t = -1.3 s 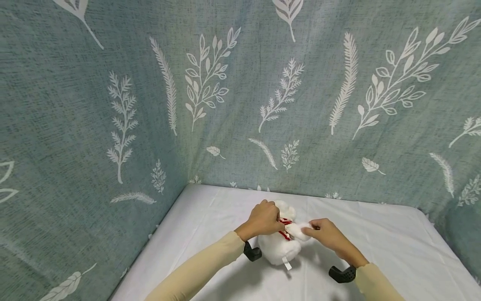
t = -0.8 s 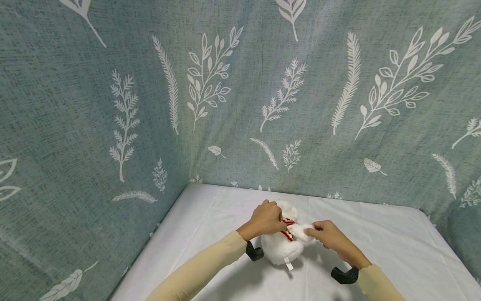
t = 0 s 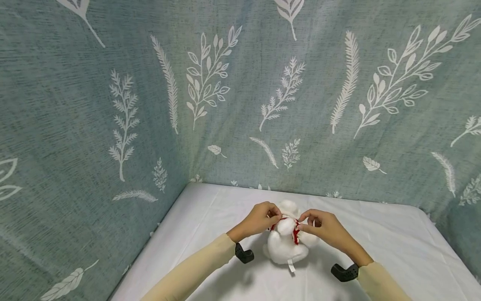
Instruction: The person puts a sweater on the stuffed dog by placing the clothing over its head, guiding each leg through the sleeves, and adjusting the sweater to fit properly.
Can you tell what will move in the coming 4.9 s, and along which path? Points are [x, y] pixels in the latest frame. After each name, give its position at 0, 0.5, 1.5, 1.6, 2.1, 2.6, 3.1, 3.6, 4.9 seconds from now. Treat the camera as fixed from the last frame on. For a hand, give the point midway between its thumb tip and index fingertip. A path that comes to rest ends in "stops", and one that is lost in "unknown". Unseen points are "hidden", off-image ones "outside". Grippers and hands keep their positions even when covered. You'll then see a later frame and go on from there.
red and white striped sweater: [295, 232] [290, 222] [292, 221] [292, 221] [286, 216] [288, 222] [286, 223] [284, 224] [292, 229]
left hand: [275, 217] [267, 224] [268, 223] [271, 221] [275, 217] [277, 226] [273, 218] [272, 220] [266, 213]
right hand: [292, 223] [284, 226] [278, 227] [279, 228] [282, 226] [285, 227] [281, 223] [279, 224] [292, 227]

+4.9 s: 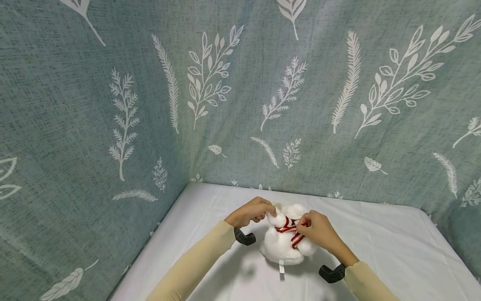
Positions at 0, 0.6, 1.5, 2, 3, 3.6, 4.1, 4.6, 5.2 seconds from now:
white stuffed dog: [286, 236] [284, 237] [284, 236] [282, 234] [289, 209] [292, 217] [290, 220] stops
red and white striped sweater: [292, 230] [289, 231] [287, 230] [282, 227] [288, 220] [292, 237] stops
left hand: [266, 214] [272, 221] [268, 219] [263, 220] [273, 216] [274, 225] [275, 227] [274, 228] [281, 201]
right hand: [292, 228] [280, 226] [280, 218] [293, 230] [290, 219] [292, 223] [292, 226] [293, 228] [298, 228]

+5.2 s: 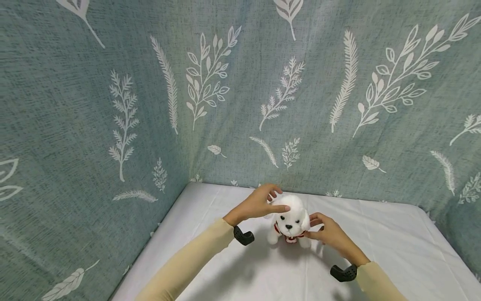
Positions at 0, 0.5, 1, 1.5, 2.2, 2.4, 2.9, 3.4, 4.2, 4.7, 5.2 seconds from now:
white stuffed dog: [290, 222] [293, 225] [292, 228] [290, 232] [287, 235] [287, 236] [286, 235] [283, 232] stops
red and white striped sweater: [290, 237] [291, 239] [290, 239] [290, 242] [288, 241] [288, 241] [288, 240] [281, 235] stops
left hand: [280, 200] [297, 201] [297, 212] [293, 220] [278, 227] [285, 220] [282, 217] [275, 214] [276, 216] [274, 216] [271, 217]
right hand: [297, 226] [296, 227] [297, 226] [301, 223] [302, 222] [301, 223] [301, 222] [300, 221] [287, 227] [293, 230] [300, 236]

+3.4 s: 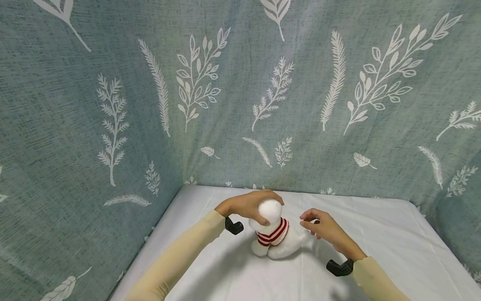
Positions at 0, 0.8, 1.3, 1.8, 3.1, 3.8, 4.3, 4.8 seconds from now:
right hand: [294, 220] [282, 226] [287, 229] [294, 235] [287, 229] [287, 227] [270, 219] [272, 220]

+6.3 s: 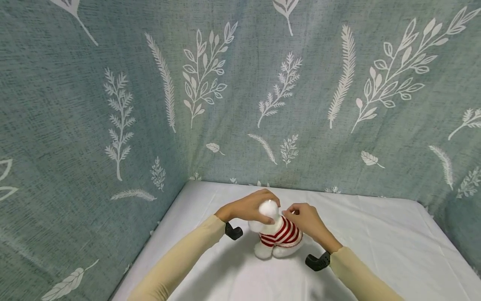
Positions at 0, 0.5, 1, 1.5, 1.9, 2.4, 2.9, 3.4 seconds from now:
white stuffed dog: [276, 231] [274, 231] [271, 228] [270, 226] [271, 226] [279, 215] [286, 208] [288, 211]
left hand: [270, 213] [270, 214] [263, 193] [258, 213] [257, 216] [265, 218] [271, 215] [273, 218]
right hand: [278, 215] [275, 218] [274, 219] [268, 240] [264, 240] [279, 225] [288, 214] [290, 216]

